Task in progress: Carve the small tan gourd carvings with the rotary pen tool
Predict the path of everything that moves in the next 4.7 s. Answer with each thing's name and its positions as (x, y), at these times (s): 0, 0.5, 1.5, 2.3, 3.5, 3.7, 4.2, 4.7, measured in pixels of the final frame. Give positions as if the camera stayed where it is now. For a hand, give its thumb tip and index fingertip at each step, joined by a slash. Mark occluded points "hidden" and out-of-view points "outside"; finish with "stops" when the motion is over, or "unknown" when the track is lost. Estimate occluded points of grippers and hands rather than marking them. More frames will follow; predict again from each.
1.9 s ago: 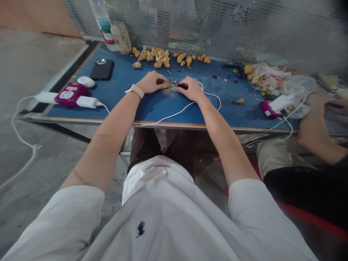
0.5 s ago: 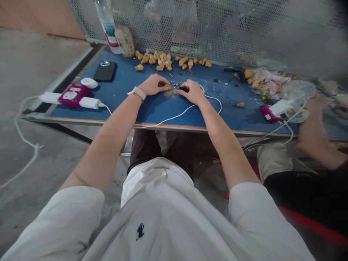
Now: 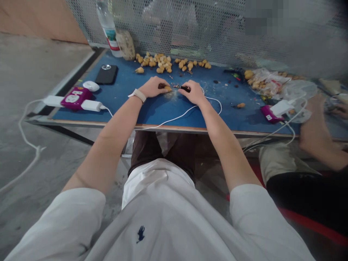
small tan gourd: (167, 88) (168, 88) (168, 88) (168, 88) (168, 89) (166, 90) (162, 93) (162, 94)
black rotary pen tool: (185, 88) (184, 90) (184, 90) (184, 91) (186, 90) (185, 88) (177, 97) (176, 101)
left hand: (169, 92)/(170, 87) (170, 91)/(170, 87) (168, 91)/(169, 88) (169, 91)/(170, 88) (169, 92)/(171, 87) (168, 93)/(169, 88) (166, 96)/(163, 93) (166, 97)/(163, 94)
right hand: (173, 89)/(178, 90) (171, 92)/(178, 90) (171, 94)/(177, 89) (170, 94)/(177, 90) (173, 92)/(178, 89) (174, 90)/(178, 87) (168, 95)/(170, 93) (172, 98)/(173, 102)

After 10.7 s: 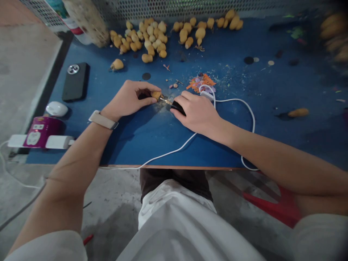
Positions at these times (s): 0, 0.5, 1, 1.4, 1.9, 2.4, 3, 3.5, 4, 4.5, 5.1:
black rotary pen tool: (178, 107) (178, 108) (178, 107) (178, 107) (178, 108) (183, 106) (183, 107) (181, 106) (181, 106) (188, 100) (181, 105)
right hand: (172, 109)/(173, 106) (172, 109)/(172, 105) (171, 109)/(172, 105) (172, 108)/(172, 105) (173, 108)/(173, 106) (174, 106)/(173, 104) (174, 108)/(176, 107) (172, 107)/(174, 106) (173, 106)/(175, 105) (177, 102)/(172, 99) (169, 106)/(170, 103)

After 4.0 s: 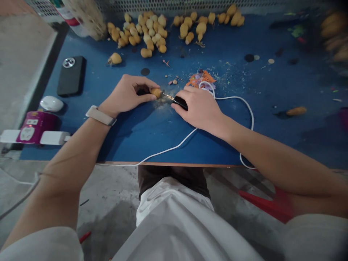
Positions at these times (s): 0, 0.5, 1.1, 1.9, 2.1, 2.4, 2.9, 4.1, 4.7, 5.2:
black rotary pen tool: (181, 103) (187, 97) (180, 102) stops
right hand: (172, 103)/(174, 102) (177, 98)/(171, 96) (169, 103)/(170, 100) (169, 103)/(171, 100) (171, 103)/(172, 100) (171, 103)/(172, 101) (169, 104)/(171, 99) (167, 103)/(169, 99) stops

